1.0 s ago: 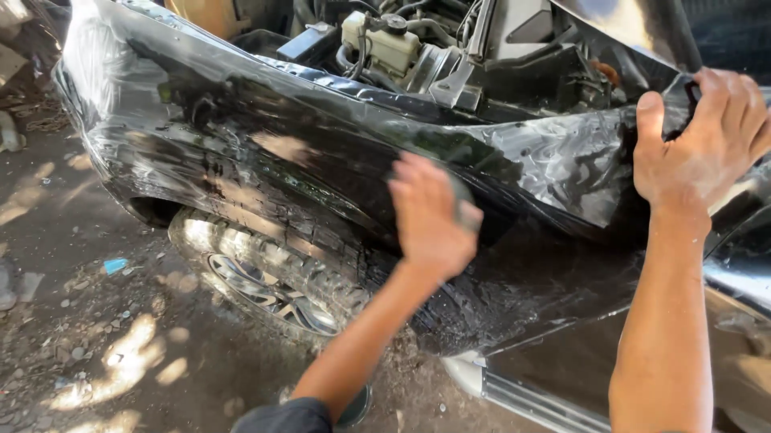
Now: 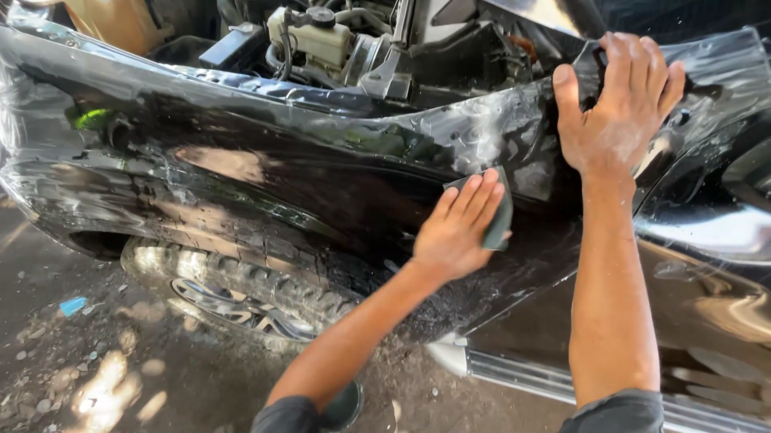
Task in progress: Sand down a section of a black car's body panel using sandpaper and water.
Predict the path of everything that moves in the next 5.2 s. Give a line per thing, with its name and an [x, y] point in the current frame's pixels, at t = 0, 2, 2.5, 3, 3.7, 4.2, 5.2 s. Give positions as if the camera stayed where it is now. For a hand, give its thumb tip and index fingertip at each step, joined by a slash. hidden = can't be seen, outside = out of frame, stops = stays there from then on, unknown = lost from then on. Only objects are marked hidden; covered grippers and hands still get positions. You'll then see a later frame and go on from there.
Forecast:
grey-green sandpaper piece: [494, 212] [242, 132] [255, 145] [197, 178] [216, 183] [319, 427] outside
left hand: [488, 228]/[469, 178] [232, 129]/[185, 97] [252, 158]/[226, 116] [230, 208]/[214, 167] [237, 195]/[205, 163] [306, 407]/[304, 404] [321, 422]/[333, 428]

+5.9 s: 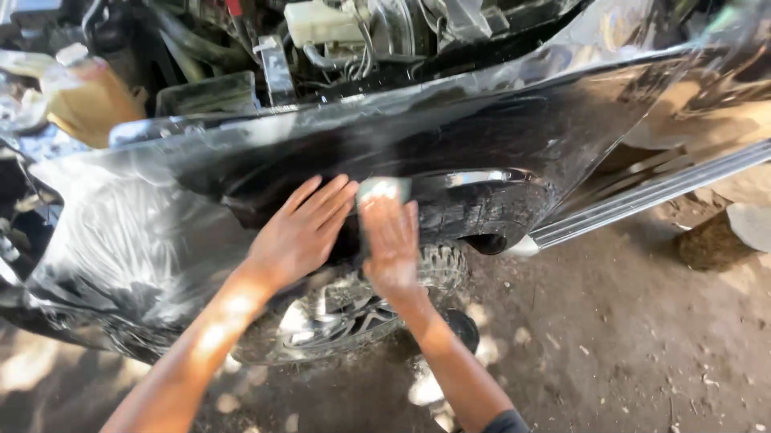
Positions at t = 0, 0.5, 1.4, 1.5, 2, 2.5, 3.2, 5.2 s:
grey-green sandpaper piece: [383, 195] [360, 197] [425, 176] [484, 162] [501, 155] [422, 157] [492, 149] [524, 124]
left hand: [340, 229]/[353, 196] [312, 253]/[320, 215] [312, 257]/[321, 220] [313, 259]/[322, 217] [325, 267]/[328, 220] [324, 267]/[322, 215] [319, 275]/[313, 216] [314, 179]/[288, 130]
right hand: [407, 233]/[401, 182] [377, 226]/[381, 192] [407, 188]/[419, 160] [444, 186]/[456, 162] [456, 176]/[469, 157] [453, 185]/[467, 162] [435, 181]/[453, 153] [462, 150]/[468, 122]

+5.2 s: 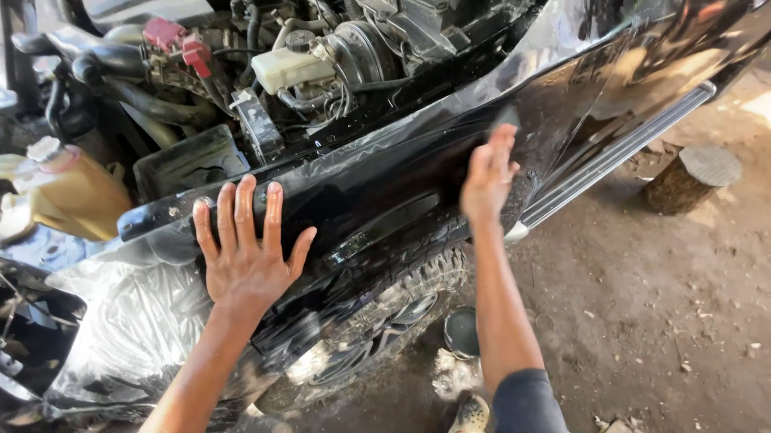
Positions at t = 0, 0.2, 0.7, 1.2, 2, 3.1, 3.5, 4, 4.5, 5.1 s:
grey-green sandpaper piece: [504, 123] [377, 176] [393, 192] [453, 161] [405, 190] [333, 203] [338, 184] [353, 175] [449, 128] [343, 181]
left hand: [309, 226]/[271, 184] [312, 222]/[272, 181] [313, 224]/[272, 181] [316, 224]/[270, 180] [298, 217]/[265, 182] [288, 212]/[270, 177] [297, 217]/[267, 176] [314, 227]/[263, 175] stops
right hand: [448, 161]/[447, 131] [396, 201]/[413, 167] [415, 207]/[416, 180] [424, 201]/[425, 176] [399, 219]/[399, 190] [359, 214]/[359, 183] [368, 193]/[369, 164] [379, 194]/[380, 169] [386, 186]/[391, 155] [360, 214]/[364, 184]

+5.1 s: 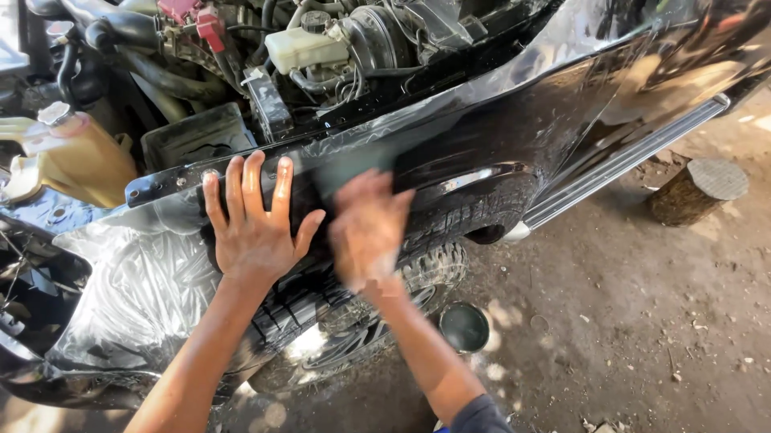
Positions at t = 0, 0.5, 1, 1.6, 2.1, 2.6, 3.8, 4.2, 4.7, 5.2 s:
grey-green sandpaper piece: [355, 170] [340, 208] [378, 193] [470, 151] [515, 140] [520, 123] [599, 72] [585, 62] [548, 93] [520, 138]
left hand: [322, 210]/[283, 162] [324, 215]/[284, 165] [321, 211]/[284, 165] [330, 212]/[285, 166] [327, 209]/[287, 169] [406, 219]/[407, 178] [463, 216]/[461, 175] [462, 214]/[458, 173] [469, 207]/[464, 165] [497, 185]/[498, 147]
right hand: [370, 204]/[377, 174] [397, 202]/[405, 177] [332, 237]/[351, 206] [436, 187]/[445, 161] [482, 171]/[493, 160] [466, 160]/[487, 142] [540, 109]/[558, 84] [520, 120]/[536, 91] [515, 134]/[532, 107] [529, 152]/[546, 131]

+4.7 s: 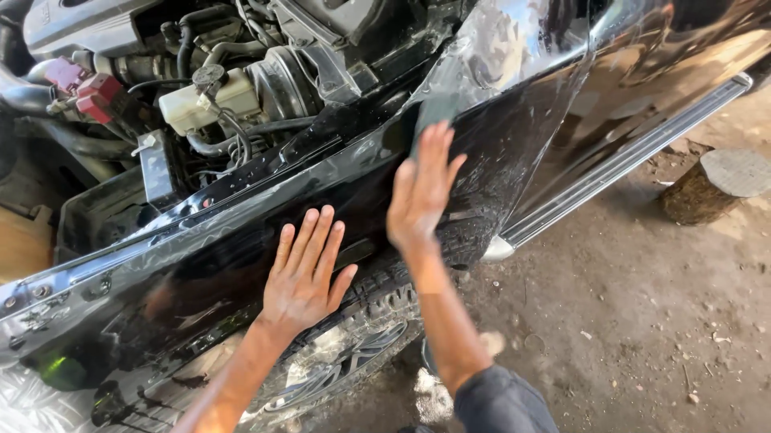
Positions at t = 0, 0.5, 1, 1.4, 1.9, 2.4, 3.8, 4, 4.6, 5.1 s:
grey-green sandpaper piece: [436, 118] [433, 163] [485, 134] [484, 155] [533, 92] [539, 163] [530, 153] [530, 99] [533, 146] [530, 97]
left hand: [354, 265]/[336, 221] [398, 229]/[391, 186] [407, 216]/[415, 178] [402, 215]/[412, 177] [410, 210]/[415, 173] [387, 226]/[385, 191] [425, 196]/[422, 161] stops
right hand: [406, 171]/[423, 136] [444, 180]/[463, 151] [488, 149]/[509, 120] [480, 161]/[506, 135] [506, 130]/[525, 107] [559, 167]/[546, 164] [512, 155]/[521, 137] [515, 129]/[523, 111] [518, 149]/[524, 131] [518, 126]/[527, 106]

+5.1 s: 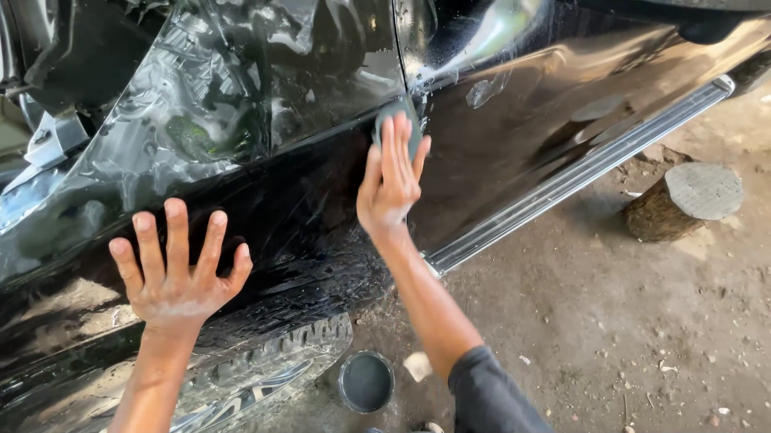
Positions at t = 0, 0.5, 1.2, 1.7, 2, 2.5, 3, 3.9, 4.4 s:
grey-green sandpaper piece: [398, 123] [393, 143] [402, 127] [374, 165] [383, 113] [357, 181] [355, 191] [386, 117] [387, 201]
left hand: [241, 248]/[218, 205] [241, 248]/[219, 204] [242, 247]/[219, 203] [238, 246]/[214, 203] [237, 248]/[213, 203] [232, 245]/[208, 202] [228, 245]/[206, 202] [231, 257]/[208, 215] [235, 249]/[198, 204]
right hand: [381, 160]/[393, 135] [373, 181]/[384, 157] [377, 159]/[390, 134] [356, 194]/[366, 170] [357, 164]/[367, 135] [341, 195]/[350, 167] [335, 198]/[345, 168] [364, 174]/[376, 142] [373, 218]/[383, 193]

